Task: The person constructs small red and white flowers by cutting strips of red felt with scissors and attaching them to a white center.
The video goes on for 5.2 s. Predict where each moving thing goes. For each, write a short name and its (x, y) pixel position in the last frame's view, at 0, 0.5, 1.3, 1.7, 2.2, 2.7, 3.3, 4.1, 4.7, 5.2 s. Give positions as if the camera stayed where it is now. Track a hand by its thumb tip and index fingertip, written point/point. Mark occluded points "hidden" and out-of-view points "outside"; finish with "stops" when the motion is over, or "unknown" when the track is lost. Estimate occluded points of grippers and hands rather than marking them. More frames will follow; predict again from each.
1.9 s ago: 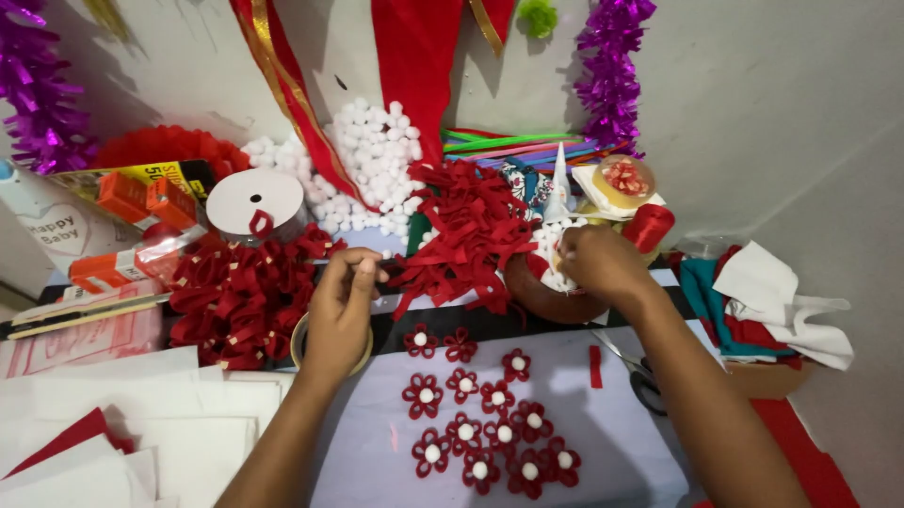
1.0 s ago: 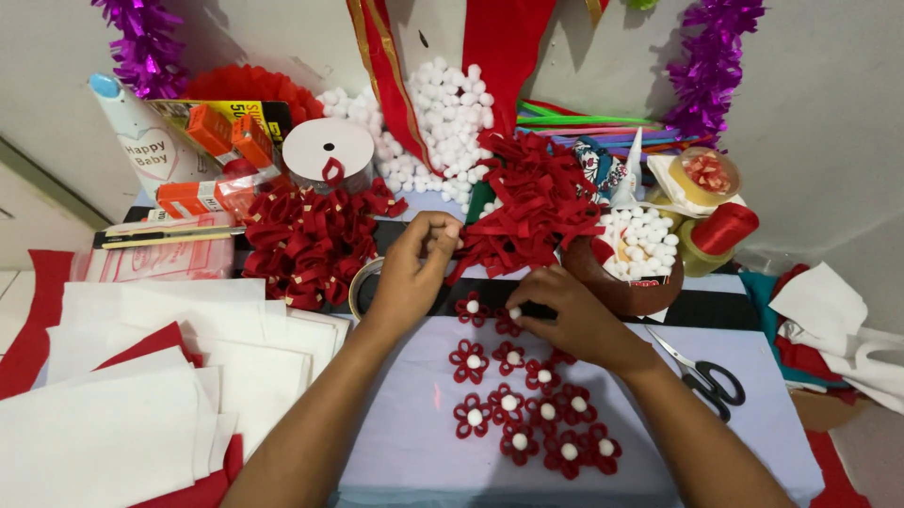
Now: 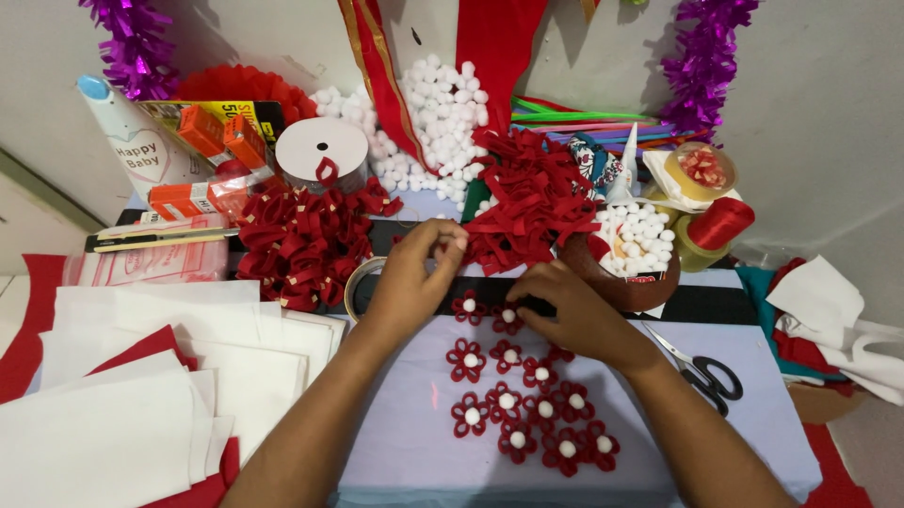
yellow tape roll: (377, 291) (377, 291) (377, 291) (377, 291) (377, 291) (377, 291) (377, 291) (411, 283) (433, 242) (410, 234)
black-handled scissors: (695, 370) (695, 370) (695, 370) (695, 370) (695, 370) (695, 370) (695, 370) (707, 370) (723, 333) (639, 257)
left hand: (462, 241)/(465, 237) (488, 307)/(494, 299) (490, 316)/(488, 308) (485, 309)/(483, 303) (491, 314)/(484, 309) (490, 312)/(486, 302) (455, 274)/(456, 257) (445, 310)/(428, 248) (463, 267)/(434, 209) (442, 237)/(393, 209)
right hand: (516, 314)/(506, 304) (520, 325)/(512, 308) (513, 325)/(514, 314) (524, 308)/(515, 308) (525, 307)/(512, 306) (510, 328)/(504, 296) (550, 272)/(543, 254) (708, 388)/(737, 376) (720, 358)/(726, 331) (643, 283)/(639, 262)

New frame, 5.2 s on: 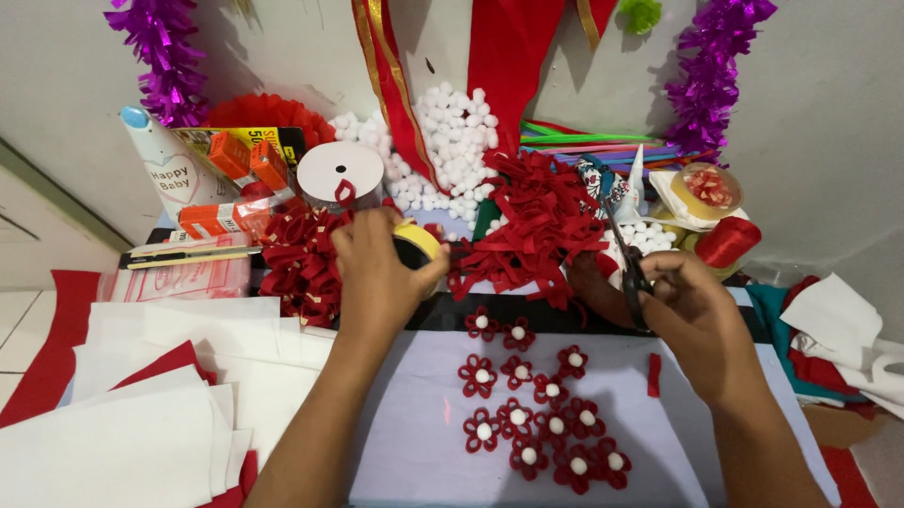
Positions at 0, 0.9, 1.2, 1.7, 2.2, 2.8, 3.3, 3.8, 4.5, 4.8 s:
yellow tape roll: (412, 248) (475, 291) (603, 202) (695, 214) (661, 245) (654, 251) (656, 254) (640, 256) (525, 304) (528, 300)
black-handled scissors: (631, 271) (521, 299) (704, 215) (794, 223) (738, 251) (734, 255) (735, 255) (720, 258) (575, 361) (573, 350)
left hand: (445, 252)/(398, 225) (501, 305)/(470, 248) (439, 272)/(454, 252) (426, 300)/(424, 287) (416, 274)/(400, 245) (434, 251)/(426, 245) (413, 237)/(419, 227) (419, 199)/(438, 156) (553, 370)/(533, 284) (537, 342)/(499, 277)
right hand: (641, 297)/(636, 276) (467, 336)/(481, 324) (641, 235)/(621, 189) (737, 230)/(717, 222) (704, 248)/(702, 258) (696, 254)/(677, 250) (698, 251)/(661, 204) (677, 254)/(648, 202) (545, 361)/(525, 325) (531, 348)/(528, 334)

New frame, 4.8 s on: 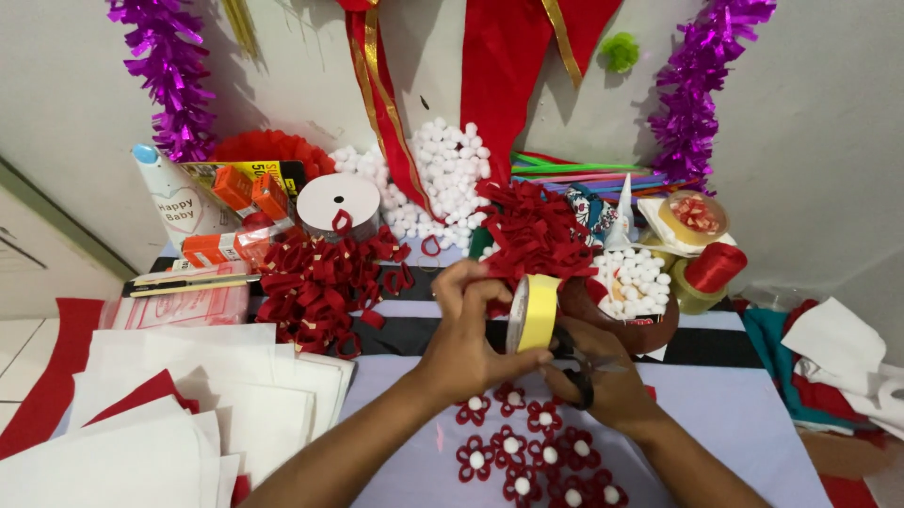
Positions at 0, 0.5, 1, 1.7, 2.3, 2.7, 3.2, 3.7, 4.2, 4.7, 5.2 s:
yellow tape roll: (533, 316) (478, 287) (504, 315) (474, 296) (476, 305) (477, 305) (476, 305) (474, 304) (477, 306) (461, 301) (456, 336)
black-handled scissors: (576, 363) (576, 301) (575, 306) (552, 325) (553, 327) (550, 328) (550, 327) (551, 328) (549, 334) (555, 337) (559, 351)
left hand: (543, 358)/(505, 296) (492, 320)/(481, 244) (516, 350)/(519, 280) (487, 313)/(494, 258) (488, 321)/(499, 268) (489, 323)/(500, 269) (490, 323)/(501, 268) (489, 321)/(499, 265) (489, 323)/(493, 267) (473, 316)/(483, 265) (484, 346)/(492, 308)
right hand: (537, 364)/(534, 351) (556, 322)/(542, 304) (540, 321)/(538, 302) (526, 349)/(545, 345) (530, 350)/(552, 351) (528, 352)/(555, 354) (528, 353)/(553, 357) (532, 351)/(556, 357) (531, 372)/(542, 359) (542, 374)/(556, 364) (546, 395)/(578, 369)

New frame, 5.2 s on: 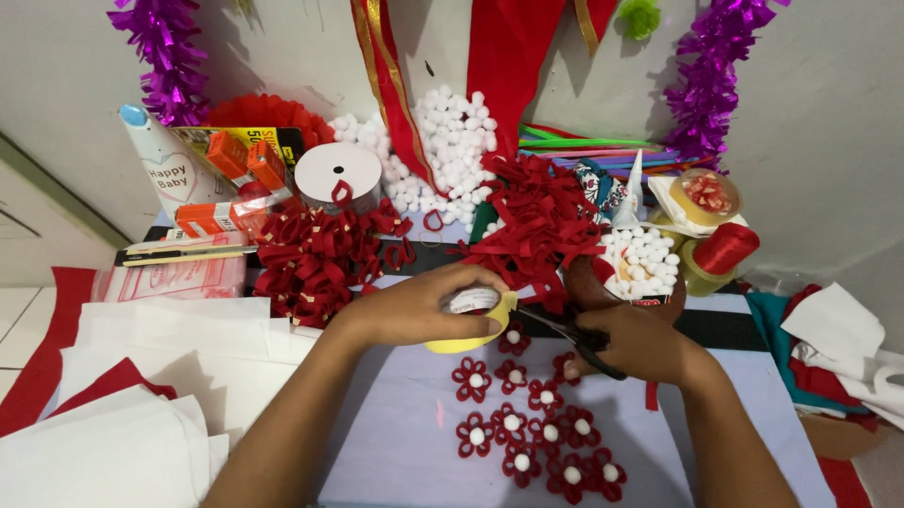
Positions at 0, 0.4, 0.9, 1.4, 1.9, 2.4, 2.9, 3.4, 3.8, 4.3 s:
yellow tape roll: (470, 317) (471, 321) (469, 324) (466, 335) (454, 306) (446, 329) (458, 354) (504, 393) (488, 390) (398, 339)
black-handled scissors: (573, 334) (574, 334) (575, 338) (575, 345) (574, 337) (638, 330) (717, 383) (749, 384) stops
left hand: (502, 330)/(508, 290) (501, 335)/(507, 295) (501, 342)/(508, 303) (493, 346)/(508, 312) (473, 318)/(493, 275) (455, 343)/(466, 283) (459, 360)/(468, 309) (516, 406)/(526, 345) (502, 402)/(517, 341) (435, 364)/(415, 306)
right hand: (559, 379)/(591, 353) (556, 377)/(591, 355) (558, 381)/(595, 360) (566, 387)/(600, 369) (563, 371)/(593, 360) (658, 369)/(653, 314) (714, 410)/(742, 396) (566, 361)/(542, 340) (562, 356)/(557, 362) (658, 379)/(669, 347)

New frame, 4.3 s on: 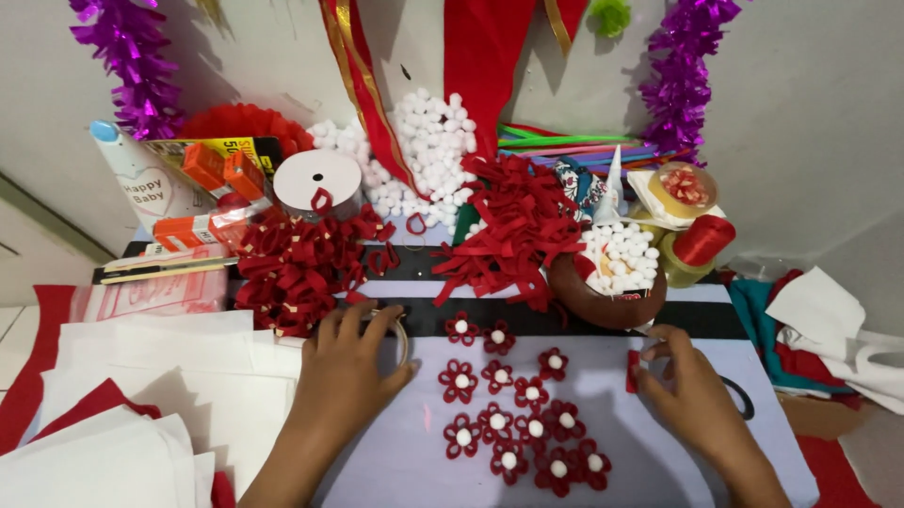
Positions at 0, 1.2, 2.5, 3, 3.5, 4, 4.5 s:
short red felt strip: (633, 371) (532, 298) (513, 304) stops
left hand: (414, 367)/(393, 309) (510, 312)/(519, 288) (505, 311)/(503, 312) (505, 315)/(505, 296) (506, 307)/(507, 299) (510, 311)/(510, 299) (510, 314)/(510, 303)
right hand: (637, 370)/(647, 338) (536, 288)/(557, 243) (524, 311)/(546, 278) (521, 308)/(544, 276) (517, 315)/(547, 272) (522, 308)/(552, 276) (516, 313)/(544, 283)

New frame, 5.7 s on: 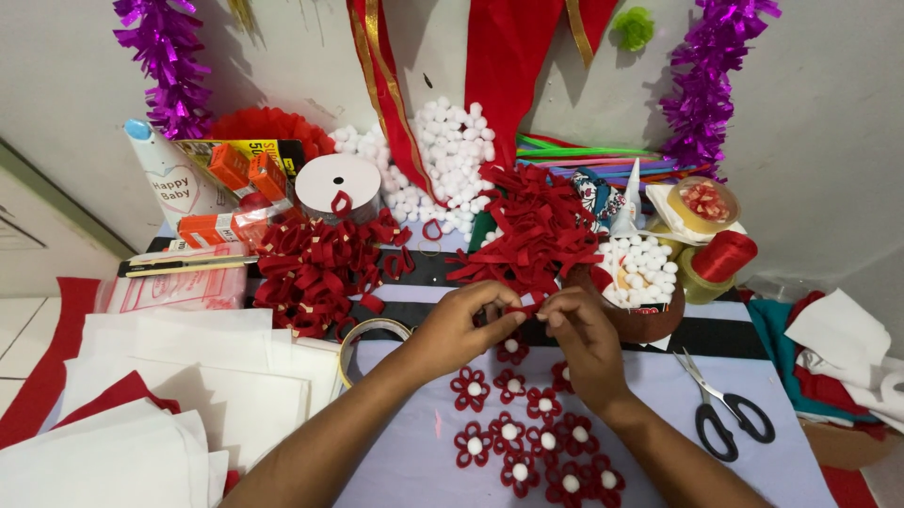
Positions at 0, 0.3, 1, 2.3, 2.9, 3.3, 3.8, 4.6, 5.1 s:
short red felt strip: (530, 310) (530, 311) (530, 310) (536, 314) (527, 315) (527, 316) (524, 318) (524, 313) (544, 299)
left hand: (522, 321)/(524, 311) (526, 324)/(527, 314) (524, 322)/(524, 311) (525, 332)/(523, 325) (523, 330)/(519, 323) (521, 328)/(518, 321) (521, 327)/(515, 320) (520, 334)/(519, 304) (522, 325)/(539, 283)
right hand: (556, 310)/(542, 315) (544, 316)/(537, 317) (545, 314)/(534, 314) (536, 325)/(547, 326) (533, 323)/(532, 321) (535, 323)/(529, 311) (533, 322)/(526, 314) (540, 321)/(536, 321) (559, 316)/(558, 312)

